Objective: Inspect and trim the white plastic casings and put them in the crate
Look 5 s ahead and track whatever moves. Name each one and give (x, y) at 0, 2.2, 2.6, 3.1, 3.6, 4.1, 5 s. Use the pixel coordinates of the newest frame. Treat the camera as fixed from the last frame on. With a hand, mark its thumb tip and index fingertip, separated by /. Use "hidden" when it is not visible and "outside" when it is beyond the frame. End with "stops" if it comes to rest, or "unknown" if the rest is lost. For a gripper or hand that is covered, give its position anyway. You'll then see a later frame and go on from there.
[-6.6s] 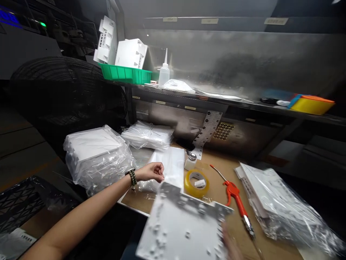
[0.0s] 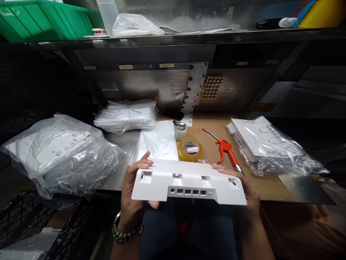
white plastic casing: (188, 183) hidden (131, 178) (132, 181) (137, 179) (137, 179) (139, 186)
small white sponge: (192, 149) (181, 122) (150, 167) (147, 179) (140, 193) (140, 190) (224, 184)
right hand: (222, 183)/(220, 171) (181, 124)/(181, 122) (155, 173)/(151, 170) (156, 179)/(151, 176) (148, 194)/(141, 192) (145, 198)/(139, 197) (225, 179)/(225, 178)

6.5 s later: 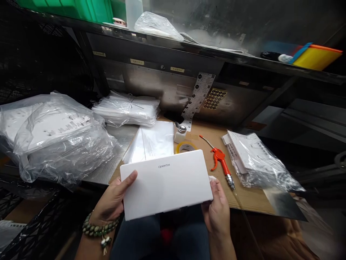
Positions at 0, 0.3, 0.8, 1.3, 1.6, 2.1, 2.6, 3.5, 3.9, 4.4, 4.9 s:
white plastic casing: (167, 183) (158, 182) (176, 181) (173, 176) (170, 175) (166, 166) (164, 163) (165, 162) (165, 163) (162, 164) (169, 163)
small white sponge: (212, 180) (221, 175) (222, 175) (220, 173) (207, 169) (177, 172) (182, 161) (158, 185) (149, 192) (181, 164) (222, 160)
left hand: (136, 173)/(141, 167) (145, 186)/(148, 181) (148, 190)/(157, 186) (150, 187)/(155, 182) (154, 190)/(161, 184) (156, 187)/(166, 178) (156, 183)/(164, 175) (156, 183)/(163, 174) (157, 186)/(163, 175) (153, 184)/(159, 177) (155, 182)/(159, 175)
right hand: (213, 180)/(208, 178) (228, 173)/(219, 174) (227, 172)/(219, 174) (229, 168)/(221, 167) (206, 175)/(212, 168) (180, 177)/(178, 175) (183, 167)/(180, 166) (167, 185)/(162, 185) (162, 189)/(157, 189) (187, 169)/(183, 168) (220, 162)/(229, 153)

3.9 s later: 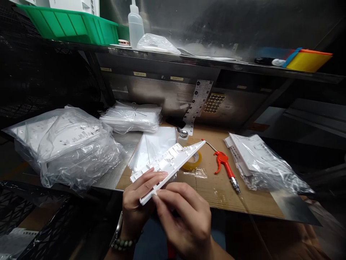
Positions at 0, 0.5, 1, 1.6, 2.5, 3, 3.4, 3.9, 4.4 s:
white plastic casing: (168, 166) (166, 167) (172, 167) (168, 168) (164, 169) (190, 165) (174, 171) (164, 163) (163, 164)
small white sponge: (155, 193) (183, 167) (221, 162) (187, 162) (237, 155) (255, 166) (234, 176) hidden hidden
left hand: (161, 189)/(166, 178) (158, 187)/(163, 180) (159, 185)/(163, 178) (158, 187)/(164, 180) (149, 191)/(155, 186) (155, 188)/(146, 156) (149, 161)/(167, 160) (155, 162)/(156, 149) (157, 163)/(154, 149)
right hand: (167, 190)/(162, 190) (188, 172)/(185, 170) (219, 164)/(227, 155) (190, 166)/(188, 163) (239, 146)/(233, 146) (261, 161)/(247, 159) (241, 172)/(238, 169) (155, 208)/(146, 206) (156, 205)/(148, 203)

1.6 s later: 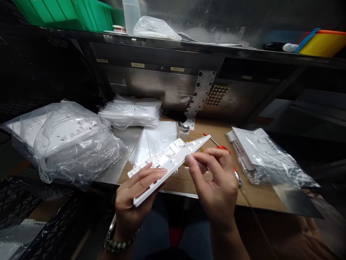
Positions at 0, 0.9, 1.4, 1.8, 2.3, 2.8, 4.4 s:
white plastic casing: (169, 162) (165, 164) (191, 159) (175, 165) (165, 158) (164, 159) (152, 188)
small white sponge: (189, 157) (243, 148) (262, 160) (238, 170) hidden hidden (209, 148)
left hand: (158, 182)/(165, 176) (150, 186)/(155, 181) (155, 183)/(146, 151) (149, 156)/(167, 155) (155, 157)/(156, 143) (158, 158)/(154, 143) (124, 188)/(123, 169)
right hand: (192, 160)/(189, 157) (245, 140)/(237, 140) (270, 155)/(253, 153) (246, 167)/(243, 163) (155, 204)/(146, 202) (157, 200)/(149, 199) (216, 152)/(214, 147)

